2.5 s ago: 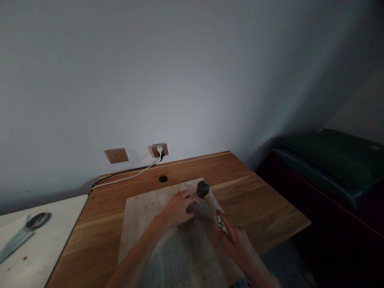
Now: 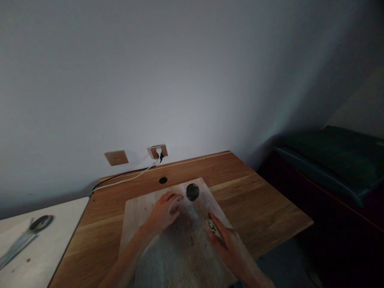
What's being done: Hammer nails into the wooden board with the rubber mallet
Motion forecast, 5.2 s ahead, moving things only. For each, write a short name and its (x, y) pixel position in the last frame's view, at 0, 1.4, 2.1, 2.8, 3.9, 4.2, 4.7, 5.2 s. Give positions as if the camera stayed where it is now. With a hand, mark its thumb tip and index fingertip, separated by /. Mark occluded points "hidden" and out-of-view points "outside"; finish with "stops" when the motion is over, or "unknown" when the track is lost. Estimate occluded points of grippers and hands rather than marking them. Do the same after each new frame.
black rubber mallet with pale handle: (207, 218) (215, 222) (215, 221) (189, 214) (208, 220) (209, 221) (208, 221) (204, 222)
left hand: (176, 208)/(184, 200) (172, 197)/(175, 197) (172, 198)/(175, 197) (167, 201)/(172, 187) (160, 203)/(165, 203) (159, 203)/(164, 204) (159, 204)/(164, 206) (164, 200)/(169, 199)
right hand: (211, 231)/(207, 213) (220, 234)/(215, 218) (219, 234)/(215, 218) (192, 224)/(189, 209) (212, 231)/(209, 217) (212, 231)/(209, 217) (213, 232)/(209, 217) (209, 234)/(205, 217)

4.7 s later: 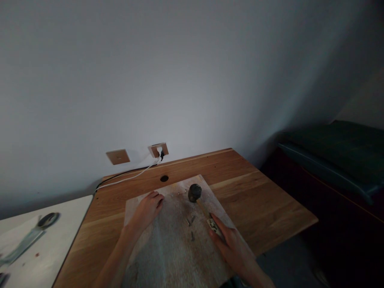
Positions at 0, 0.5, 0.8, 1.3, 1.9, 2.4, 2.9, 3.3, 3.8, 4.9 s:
black rubber mallet with pale handle: (209, 219) (204, 220) (184, 213) (181, 215) (214, 219) stops
left hand: (160, 202)/(165, 204) (165, 198)/(170, 198) (162, 200)/(165, 191) (159, 202)/(163, 189) (186, 226)/(192, 224) (172, 218)/(179, 219) (182, 224)/(191, 224) (156, 208)/(163, 208) (158, 211)/(159, 214) (155, 203)/(159, 206)
right hand: (213, 230)/(210, 215) (209, 232)/(205, 215) (188, 225)/(184, 208) (183, 226)/(181, 210) (218, 231)/(212, 215) stops

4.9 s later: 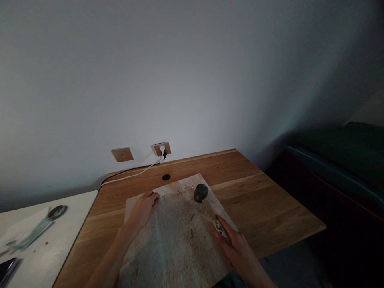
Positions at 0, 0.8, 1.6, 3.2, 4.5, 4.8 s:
black rubber mallet with pale handle: (214, 219) (176, 214) (208, 214) (170, 213) (198, 214) (217, 222)
left hand: (156, 201)/(160, 204) (153, 204)/(158, 191) (189, 231)/(193, 227) (149, 205)/(152, 196) (165, 214)/(169, 201) (194, 224)/(199, 218)
right hand: (218, 231)/(213, 216) (177, 226)/(176, 209) (208, 225)/(207, 211) (170, 223)/(167, 208) (196, 229)/(196, 215) (217, 236)/(214, 223)

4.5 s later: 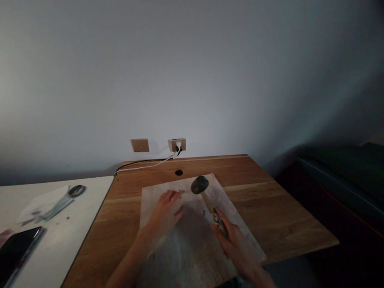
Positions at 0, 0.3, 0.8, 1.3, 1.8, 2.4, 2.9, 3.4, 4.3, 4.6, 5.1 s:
black rubber mallet with pale handle: (212, 210) (230, 221) (229, 222) (212, 221) (176, 210) (189, 212) (210, 236) stops
pale wooden board: (191, 225) (191, 225) (191, 225) (191, 225) (191, 225) (191, 225) (191, 225) (193, 224) (258, 201) (255, 201) (224, 208)
left hand: (181, 206)/(184, 194) (208, 219)/(212, 214) (158, 195)/(162, 193) (160, 196)/(162, 196) (156, 199)/(159, 185) (157, 198)/(160, 186) (158, 198)/(158, 188) (146, 245)/(148, 230) (197, 231)/(208, 223) (244, 250)/(249, 229) (197, 252)/(203, 235)
right hand: (213, 224)/(210, 211) (232, 233)/(227, 221) (228, 229)/(225, 224) (213, 233)/(210, 225) (177, 220)/(174, 211) (190, 222)/(194, 206) (194, 246)/(191, 236) (240, 267)/(232, 252) (322, 253)/(335, 250) (310, 217)/(312, 211) (294, 235)/(289, 224)

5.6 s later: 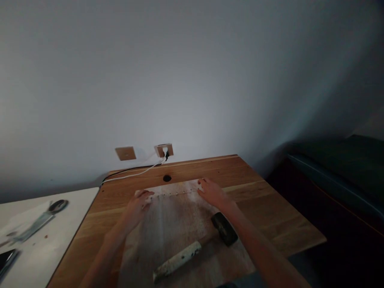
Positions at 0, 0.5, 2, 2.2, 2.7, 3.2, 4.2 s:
bunch of small metal nails: (175, 194) (175, 194) (177, 196) (180, 197) (182, 199) (178, 201) (169, 207)
left hand: (148, 203)/(154, 196) (157, 197)/(157, 199) (167, 196)/(171, 196) (169, 194)/(170, 196) (172, 189)/(171, 193) (177, 213)/(179, 196) (161, 213)/(168, 203)
right hand: (199, 190)/(199, 186) (189, 193)/(191, 189) (185, 199)/(180, 192) (191, 204)/(186, 196) (201, 211)/(195, 203) (183, 198)/(179, 195) (178, 210)/(168, 203)

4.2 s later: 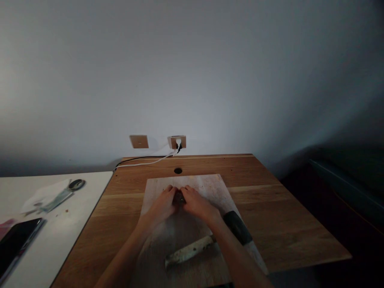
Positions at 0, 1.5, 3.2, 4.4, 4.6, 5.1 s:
black rubber mallet with pale handle: (209, 241) (209, 241) (209, 241) (209, 241) (209, 241) (227, 233)
pale wooden board: (191, 220) (188, 222) (174, 225) (197, 226) stops
bunch of small metal nails: (179, 198) (179, 200) (179, 200) (188, 204) (189, 209) (195, 202)
left hand: (172, 203)/(179, 194) (141, 273)/(142, 246) unknown
right hand: (189, 203)/(179, 194) (239, 224)/(239, 211) (229, 232)/(227, 225) (198, 203)/(188, 198) (213, 208)/(205, 202) (215, 229)/(213, 223)

